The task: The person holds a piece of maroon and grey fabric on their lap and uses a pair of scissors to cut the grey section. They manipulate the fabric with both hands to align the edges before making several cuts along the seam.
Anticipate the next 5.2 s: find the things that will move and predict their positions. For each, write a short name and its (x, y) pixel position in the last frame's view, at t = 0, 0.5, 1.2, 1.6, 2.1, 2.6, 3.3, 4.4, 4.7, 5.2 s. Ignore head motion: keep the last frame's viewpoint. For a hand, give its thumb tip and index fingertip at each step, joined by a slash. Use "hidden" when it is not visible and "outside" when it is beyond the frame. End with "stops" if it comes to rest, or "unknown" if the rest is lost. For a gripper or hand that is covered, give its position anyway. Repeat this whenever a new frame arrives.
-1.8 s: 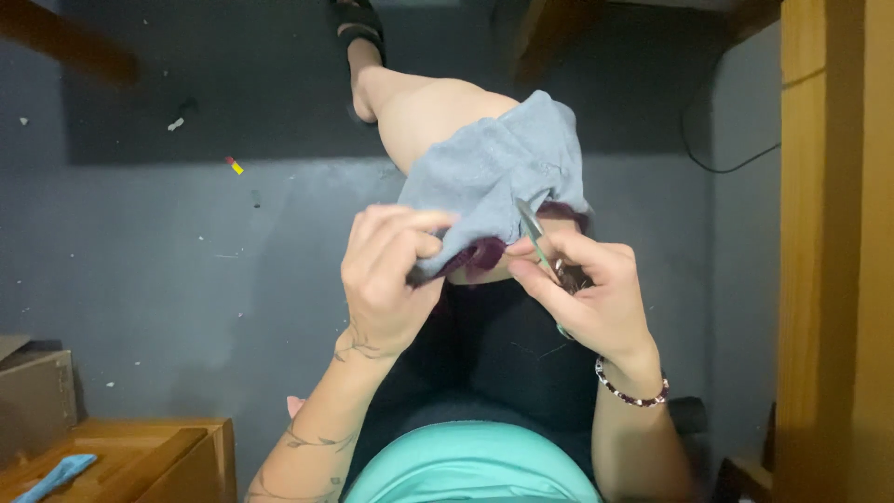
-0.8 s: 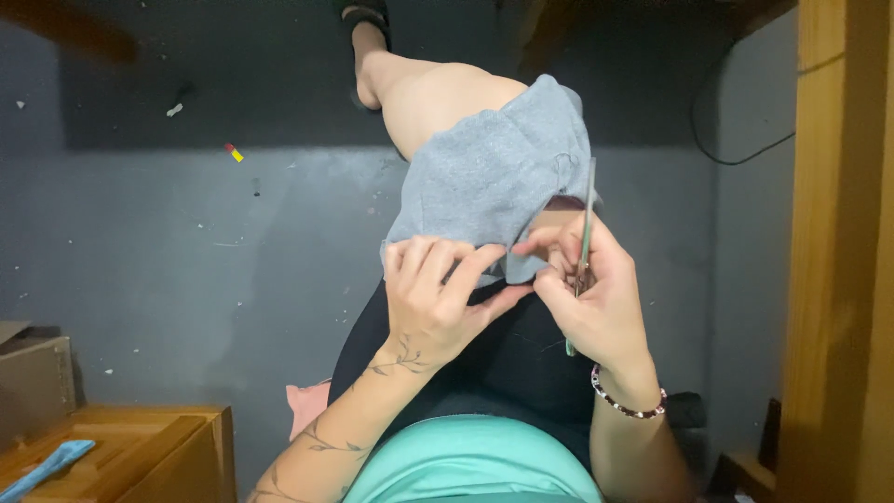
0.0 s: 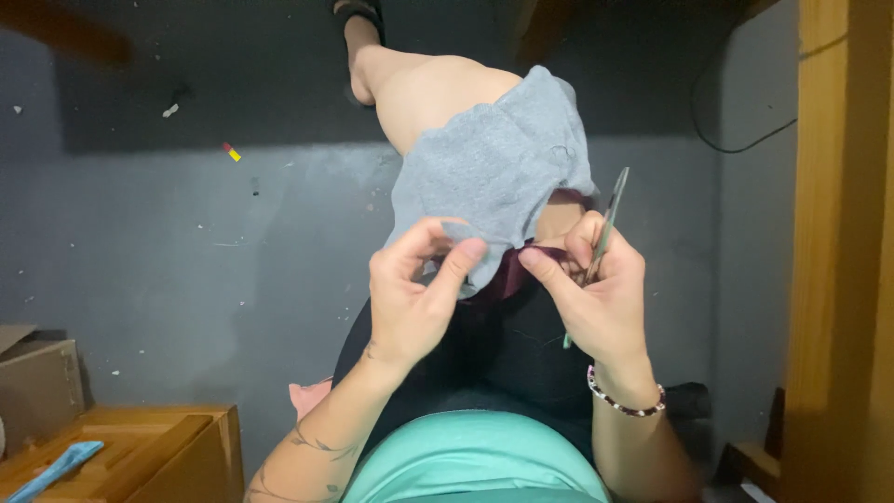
grey and maroon fabric: (489, 182) (503, 183) (494, 169) (483, 168) (472, 169) (455, 194) (486, 319) (502, 280) (501, 280) (497, 269)
metal scissors: (598, 254) (614, 246) (578, 242) (535, 234) (547, 209) (616, 280) (618, 311) (598, 353) (610, 373) (580, 365)
left hand: (481, 238)/(482, 238) (488, 240)/(480, 217) (429, 239)/(477, 243) (430, 235)/(464, 255) (455, 286)/(425, 276) (458, 296)/(430, 264) (484, 352)/(509, 345) (516, 292)/(523, 296) (514, 290)/(515, 292) (517, 293)/(508, 295)
right hand: (532, 250)/(580, 272) (534, 250)/(601, 267) (503, 244)/(519, 228) (504, 216)/(513, 221) (480, 216)/(493, 212) (503, 305)/(519, 286) (563, 299)/(560, 286) (594, 367)/(597, 352) (609, 386)/(605, 386) (563, 378)/(594, 365)

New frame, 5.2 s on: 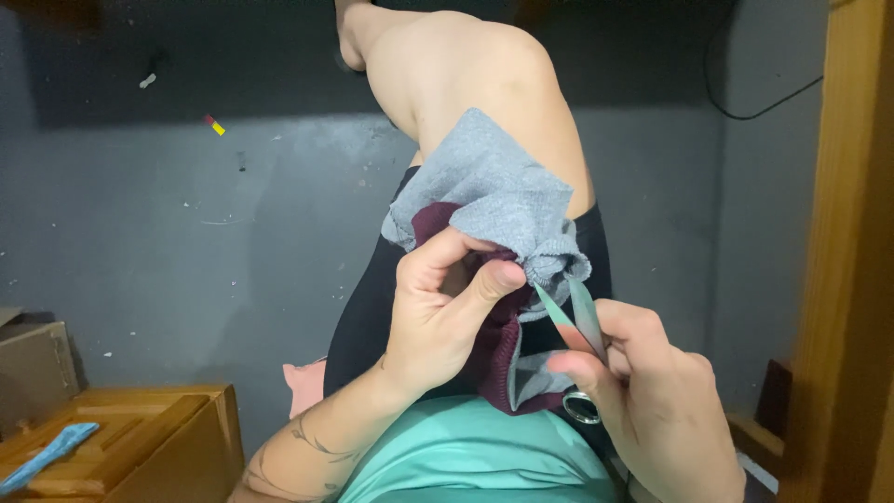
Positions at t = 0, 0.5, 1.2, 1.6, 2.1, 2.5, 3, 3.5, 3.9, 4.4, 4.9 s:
metal scissors: (584, 342) (577, 337) (577, 337) (583, 321) (580, 313) (576, 305) (596, 341) (584, 342) (595, 332) (604, 347) (607, 346)
left hand: (519, 266)/(509, 269) (516, 269)/(507, 260) (530, 283)/(516, 275) (539, 283)/(526, 279) (543, 271)/(531, 268) (546, 265)/(533, 264) (517, 268)/(510, 270) (526, 292)/(517, 274) (526, 283)/(521, 292) (537, 294)/(529, 302) (531, 291)/(525, 296)
right hand: (566, 356)/(598, 342) (558, 351)/(587, 329) (561, 347)/(594, 318) (569, 328)/(586, 297) (572, 319)/(582, 284) (562, 308)/(584, 275) (583, 335)/(585, 309) (569, 337)/(579, 311) (576, 339)/(588, 306) (592, 358)/(600, 316) (600, 359)/(600, 313)

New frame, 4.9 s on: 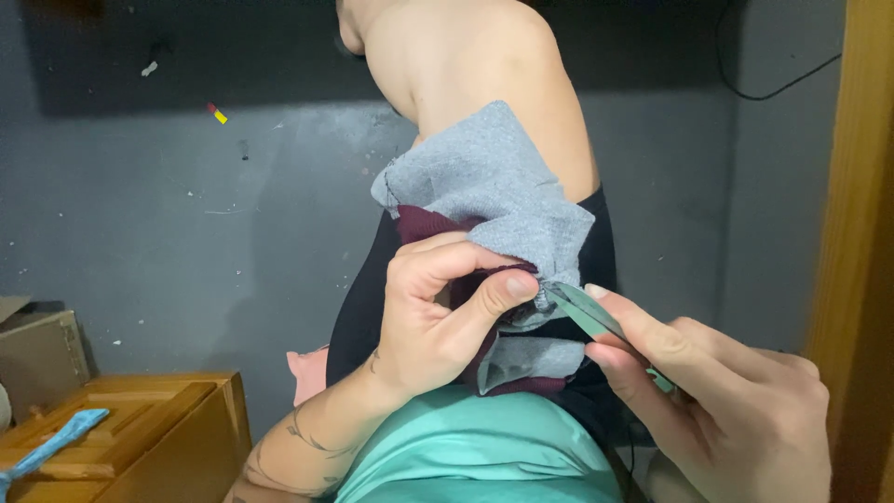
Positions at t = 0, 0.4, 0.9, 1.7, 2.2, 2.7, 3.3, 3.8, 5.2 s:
grey and maroon fabric: (497, 231) (496, 229) (491, 229) (495, 225) (502, 244) (510, 242) (517, 241) (516, 240) (505, 229)
metal scissors: (609, 333) (612, 331) (607, 325) (602, 315) (596, 315) (614, 312) (711, 274) (665, 312) (614, 329)
left hand: (530, 276)/(524, 281) (530, 274)/(521, 276) (526, 268)/(519, 274) (527, 270)/(517, 278) (517, 271)/(517, 292) (545, 274)/(541, 280) (560, 279)/(556, 281) (555, 277)/(551, 279) (536, 261)/(532, 245)
right hand: (602, 346)/(602, 299) (603, 348)/(598, 294) (601, 347)/(600, 285) (597, 338)/(596, 268) (590, 332)/(589, 276) (595, 313)/(609, 268) (696, 270)/(721, 207) (594, 273)/(612, 266) (616, 332)/(611, 324)

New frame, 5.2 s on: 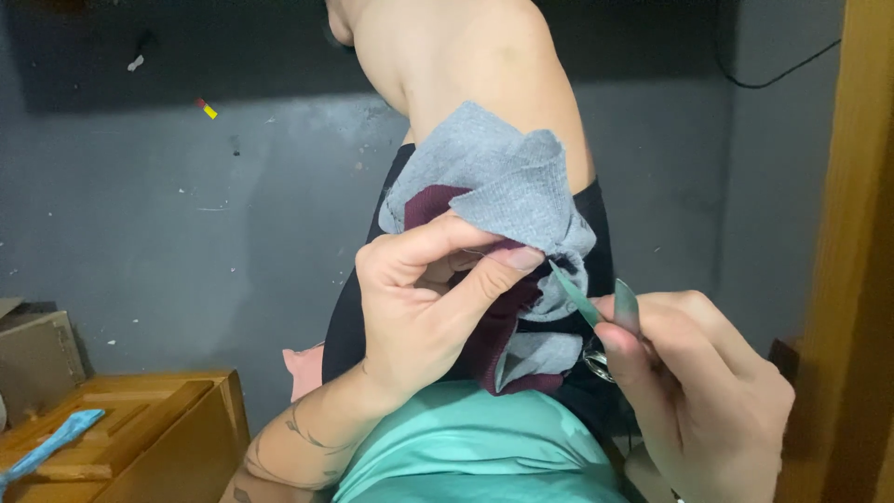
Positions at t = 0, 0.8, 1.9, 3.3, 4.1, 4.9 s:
grey and maroon fabric: (500, 224) (500, 225) (501, 221) (504, 210) (524, 228) (523, 250)
metal scissors: (612, 324) (614, 319) (675, 287) (678, 249) (745, 159) (670, 224)
left hand: (531, 257)/(528, 240) (537, 261)/(528, 246) (554, 246)/(538, 249) (478, 231)/(493, 231) (615, 196)/(605, 189) (601, 156)/(593, 174)
right hand: (614, 327)/(608, 319) (617, 320)/(617, 318) (597, 235)/(608, 259) (616, 234)/(621, 253) (641, 141)/(650, 144) (706, 232)/(674, 198)

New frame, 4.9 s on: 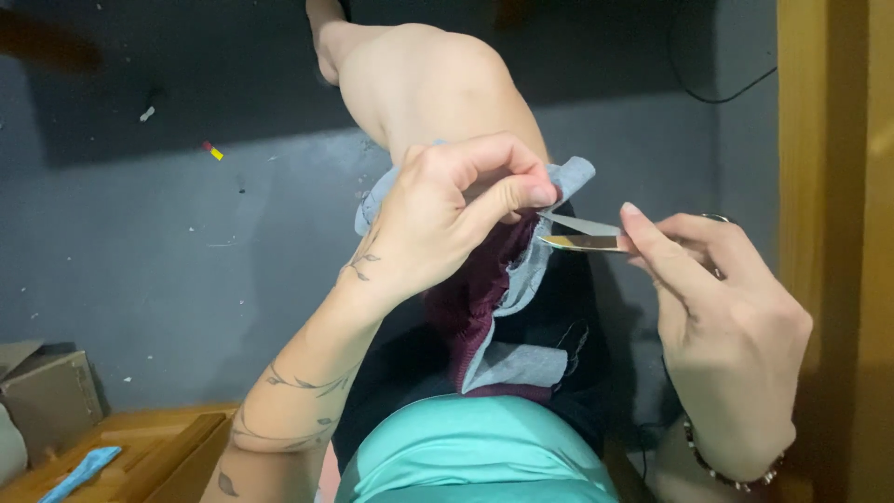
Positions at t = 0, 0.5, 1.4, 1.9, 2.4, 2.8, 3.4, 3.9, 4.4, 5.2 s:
grey and maroon fabric: (492, 272) (489, 275) (489, 279) (489, 279) (487, 282) (487, 282) (469, 273) (458, 262) (454, 255) (456, 219)
metal scissors: (626, 240) (621, 230) (570, 237) (556, 234) (558, 242) (595, 232) (597, 263) (649, 263) (581, 260) (666, 273)
small grey fabric scrap: hidden hidden (588, 204) (568, 202) (567, 190) hidden hidden hidden hidden hidden
left hand: (546, 186)/(544, 200) (562, 185)/(557, 205) (576, 209)/(562, 224) (567, 185)/(558, 202) (561, 169)/(556, 187) (499, 124)/(504, 141) (476, 284)/(467, 224) (463, 269)/(464, 260) (458, 269)/(473, 265) (492, 277)/(496, 279)
right hand: (660, 246)/(626, 216) (652, 229)/(616, 213) (587, 253)/(576, 243) (575, 260)/(569, 227) (595, 254)/(571, 221) (506, 283)/(553, 232) (523, 294)/(532, 264) (542, 263)/(559, 255) (501, 295)/(502, 218) (544, 254)/(547, 249)

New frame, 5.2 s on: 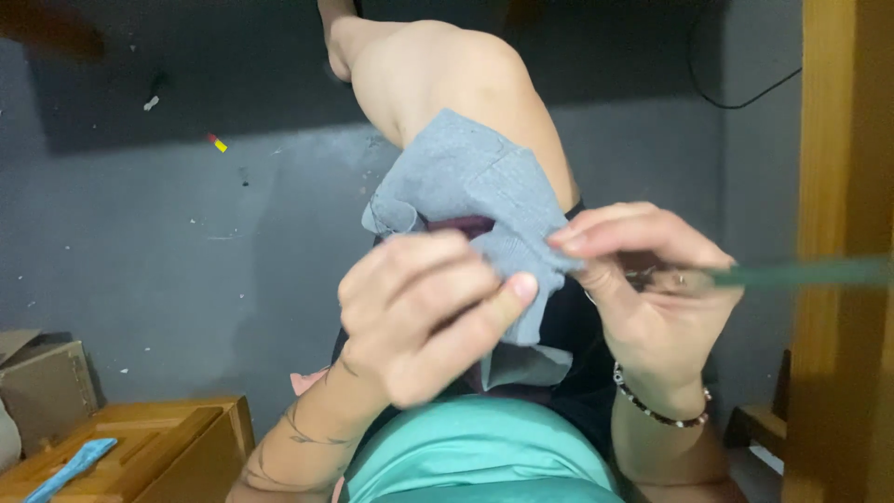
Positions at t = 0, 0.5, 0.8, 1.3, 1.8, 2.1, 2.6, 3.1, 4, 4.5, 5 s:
grey and maroon fabric: (482, 217) (482, 203) (484, 200) (482, 200) (479, 199) (478, 197) (479, 200) (490, 208) (481, 205) stops
metal scissors: (698, 278) (634, 255) (617, 282) (630, 295) (610, 295) (609, 290) (610, 283) (663, 271) (650, 247) (629, 315) (631, 311)
left hand: (521, 277)/(526, 279) (528, 246)/(543, 255) (524, 248)/(535, 256) (505, 227)/(534, 238) (515, 222)/(547, 234) (512, 221)/(545, 232) (522, 223)/(550, 233) (513, 220)/(551, 241) (535, 253)/(545, 257) (541, 246)/(550, 252) (545, 239)/(555, 248)
right hand: (571, 255)/(573, 250) (611, 252)/(601, 245) (596, 287)/(593, 285) (610, 312)/(614, 302) (594, 303)/(609, 308) (595, 297)/(604, 299) (595, 293)/(602, 285) (626, 270)/(638, 278) (604, 237)/(609, 220) (627, 324)/(616, 306) (630, 321)/(621, 301)

